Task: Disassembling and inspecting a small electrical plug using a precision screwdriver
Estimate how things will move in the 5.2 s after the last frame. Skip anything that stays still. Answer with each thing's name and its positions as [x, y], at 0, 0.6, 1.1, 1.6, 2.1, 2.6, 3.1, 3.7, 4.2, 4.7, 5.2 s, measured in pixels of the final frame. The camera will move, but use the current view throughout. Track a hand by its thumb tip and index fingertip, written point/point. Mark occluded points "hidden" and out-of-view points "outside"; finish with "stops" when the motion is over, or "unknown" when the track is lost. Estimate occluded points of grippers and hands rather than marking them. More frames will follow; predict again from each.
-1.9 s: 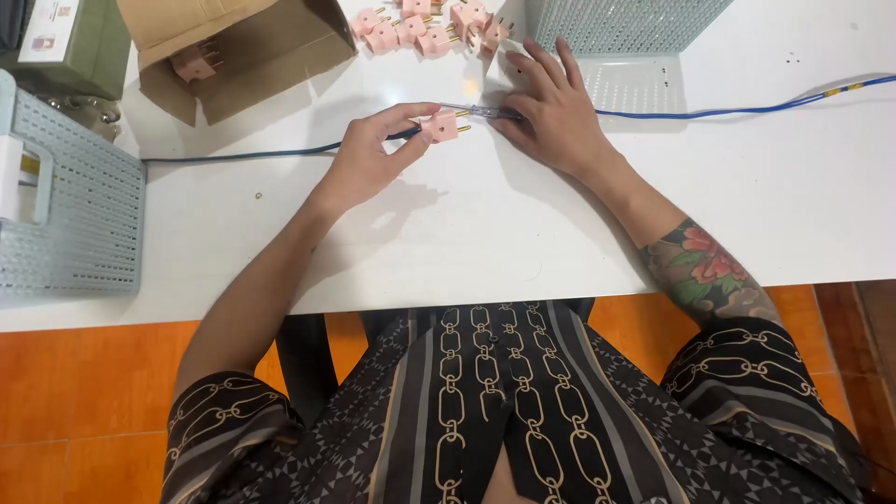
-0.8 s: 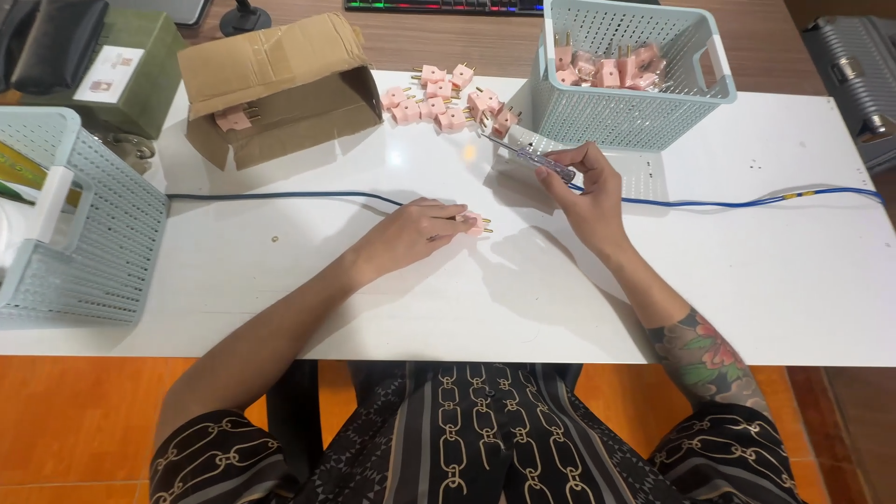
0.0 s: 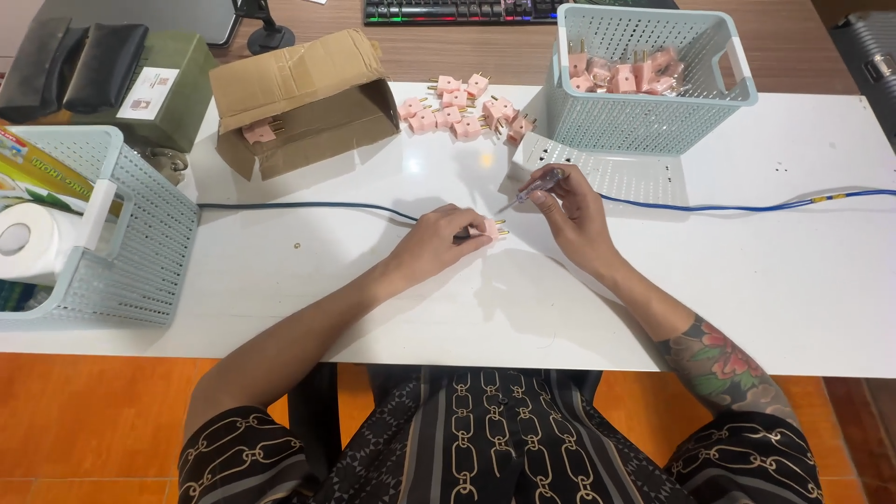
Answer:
clear-handled screwdriver: [529, 192] [521, 194] [506, 202] [501, 203] [505, 208] [501, 208] [494, 199] [493, 209] [494, 206] [498, 208] [493, 217]
left hand: [487, 243]/[486, 231] [487, 244]/[472, 216] [496, 240]/[472, 217] [491, 240]/[475, 214] [489, 239]/[472, 216] [488, 239]/[477, 211] [489, 244]/[474, 213] [487, 249]/[472, 219] [487, 249]/[466, 216] [487, 249]/[470, 213] [488, 248]/[472, 210]
right hand: [532, 191]/[533, 174] [530, 194]/[527, 158] [518, 207]/[518, 165] [500, 211]/[513, 182] [511, 208]/[515, 185] [505, 211]/[508, 182] [488, 192]/[486, 166] [490, 201]/[475, 184] [500, 199]/[481, 179] [505, 199]/[486, 176] [490, 223]/[486, 197]

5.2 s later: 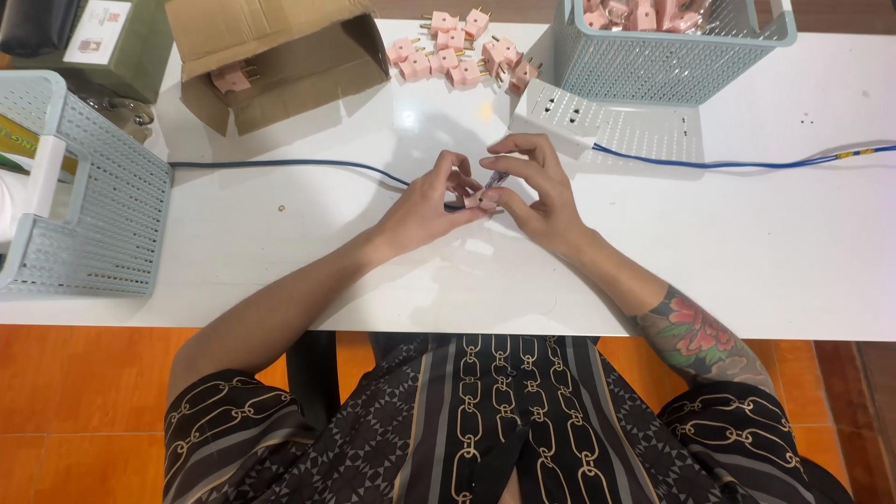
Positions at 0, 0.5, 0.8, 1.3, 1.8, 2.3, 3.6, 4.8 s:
clear-handled screwdriver: [493, 182] [500, 177] [495, 179] [528, 155] [518, 169] [538, 151] [492, 178] [524, 156]
right hand: [489, 189]/[485, 160] [505, 174]/[509, 130] [493, 183]/[489, 157] [534, 160]/[552, 115] [514, 178]/[500, 156] [527, 155]/[517, 122] [483, 188]/[479, 152] [537, 151]/[535, 124]

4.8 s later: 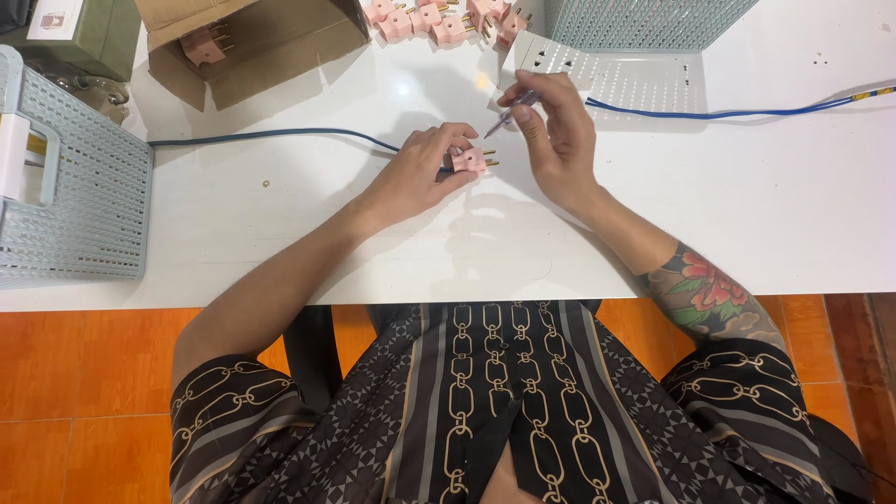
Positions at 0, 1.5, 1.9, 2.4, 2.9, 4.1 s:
pink two-pin plug body: [470, 162] [444, 130] [457, 152] [457, 142] [441, 125] [473, 169]
pink plug cover: [470, 161] [444, 128] [456, 151] [483, 119] [494, 135] [491, 130]
clear-handled screwdriver: [510, 115] [519, 157] [499, 154] [524, 131] [535, 140] [550, 69]
dark blue cable: [301, 132] [294, 134] [298, 138] [296, 139] [294, 139] [304, 154]
left hand: [474, 176]/[471, 139] [426, 107]/[449, 112] [443, 126]/[463, 125] [455, 141]/[473, 140] [453, 141]/[458, 113] [479, 180]/[482, 153]
right hand: [523, 109]/[519, 78] [482, 165]/[455, 154] [454, 167]/[461, 138] [487, 137]/[487, 116] [497, 146]/[503, 129] [537, 76]/[539, 41]

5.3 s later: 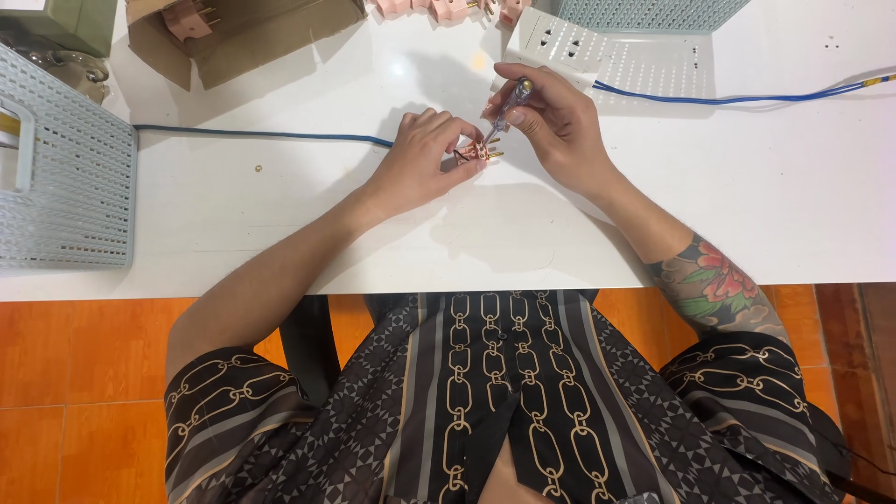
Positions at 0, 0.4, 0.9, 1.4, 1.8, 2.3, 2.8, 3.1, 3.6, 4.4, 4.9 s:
clear-handled screwdriver: [505, 112] [507, 111] [506, 114] [489, 126] [489, 124] [491, 119] [488, 128] [487, 130] [488, 120] [494, 120] [537, 82]
small pink pin clamp: hidden hidden hidden hidden hidden hidden hidden hidden hidden [481, 151] [470, 131]
left hand: [484, 164]/[475, 148] [485, 162]/[476, 148] [484, 160]/[475, 149] [482, 158]/[472, 153] [482, 159]/[473, 151] [484, 157]/[475, 149] [482, 156]/[470, 150] [481, 158]/[464, 151] [484, 158]/[473, 146] [484, 158]/[471, 145] [476, 136]/[475, 119]
right hand: [511, 111]/[500, 72] [513, 108]/[502, 69] [511, 109]/[500, 71] [487, 120]/[468, 97] [488, 119]/[469, 94] [501, 103]/[479, 84] [484, 123]/[473, 105] [482, 123]/[473, 110] [495, 119]/[474, 88] [493, 116]/[479, 88] [550, 78]/[559, 28]

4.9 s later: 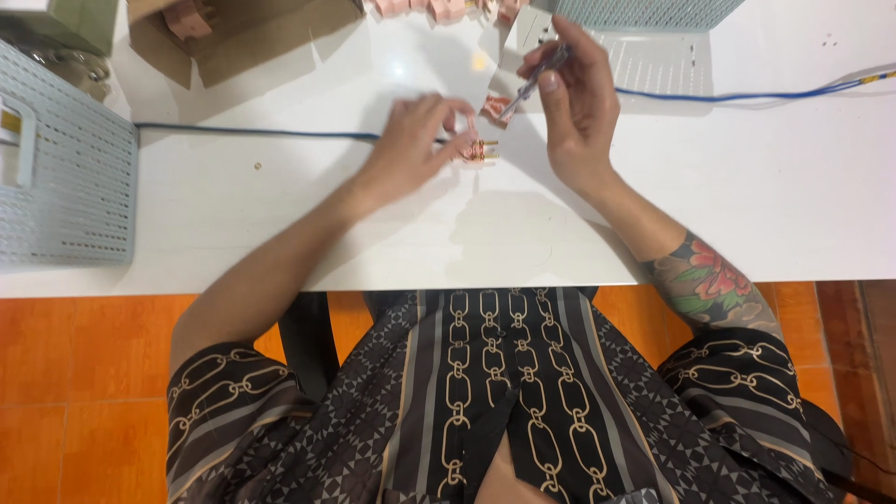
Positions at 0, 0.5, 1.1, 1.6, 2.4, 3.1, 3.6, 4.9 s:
clear-handled screwdriver: [535, 78] [502, 104] [498, 113] [494, 113] [486, 119] stops
small pink pin clamp: [469, 129] [437, 116] hidden hidden hidden hidden hidden hidden
left hand: [475, 133]/[474, 117] [438, 121]/[441, 115] [473, 168]/[469, 150] [474, 165]/[465, 154] [473, 166]/[464, 157] stops
right hand: [548, 74]/[557, 24] [513, 92]/[513, 53] [499, 105]/[502, 68] [490, 109]/[497, 74] [488, 109]/[478, 85] [509, 106]/[479, 87] [501, 107]/[479, 95] [483, 123]/[471, 101]

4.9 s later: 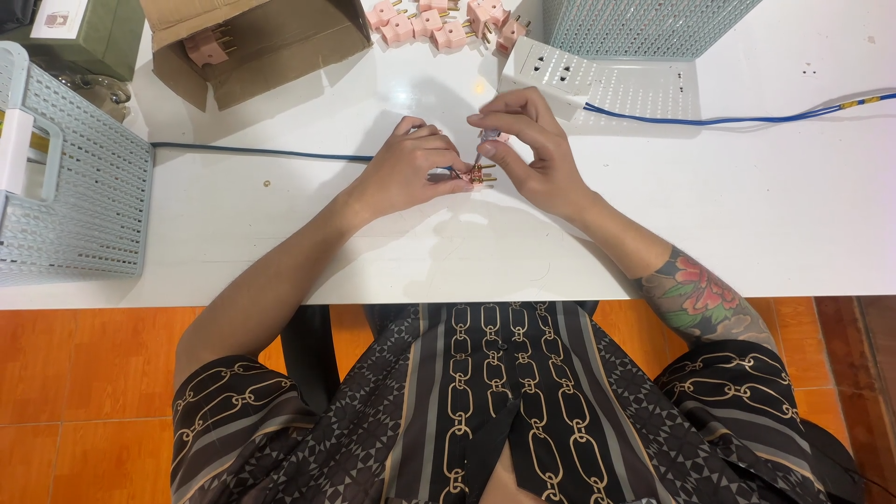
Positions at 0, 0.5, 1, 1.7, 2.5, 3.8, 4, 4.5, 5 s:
clear-handled screwdriver: [486, 143] [486, 141] [491, 137] [523, 157] [525, 162] [526, 161] [525, 163] [522, 147] [533, 98]
dark blue cable: [305, 154] [304, 154] [305, 153] [301, 153] [304, 153] [304, 135] stops
small pink pin clamp: hidden hidden hidden hidden hidden [439, 137] [440, 137] [476, 163] [475, 166]
left hand: [473, 186]/[462, 180] [473, 185]/[462, 177] [471, 186]/[465, 173] [473, 185]/[468, 168] [463, 163]/[463, 144] [428, 143]/[438, 134] [438, 145]/[441, 138] [480, 170]/[477, 161] [475, 174]/[471, 156]
right hand: [483, 143]/[471, 123] [504, 131]/[483, 103] [500, 134]/[486, 106] [479, 165]/[483, 155] [475, 183]/[481, 165] [481, 181]/[481, 154] [482, 182]/[482, 156] [496, 167]/[494, 137] [520, 103]/[506, 80]

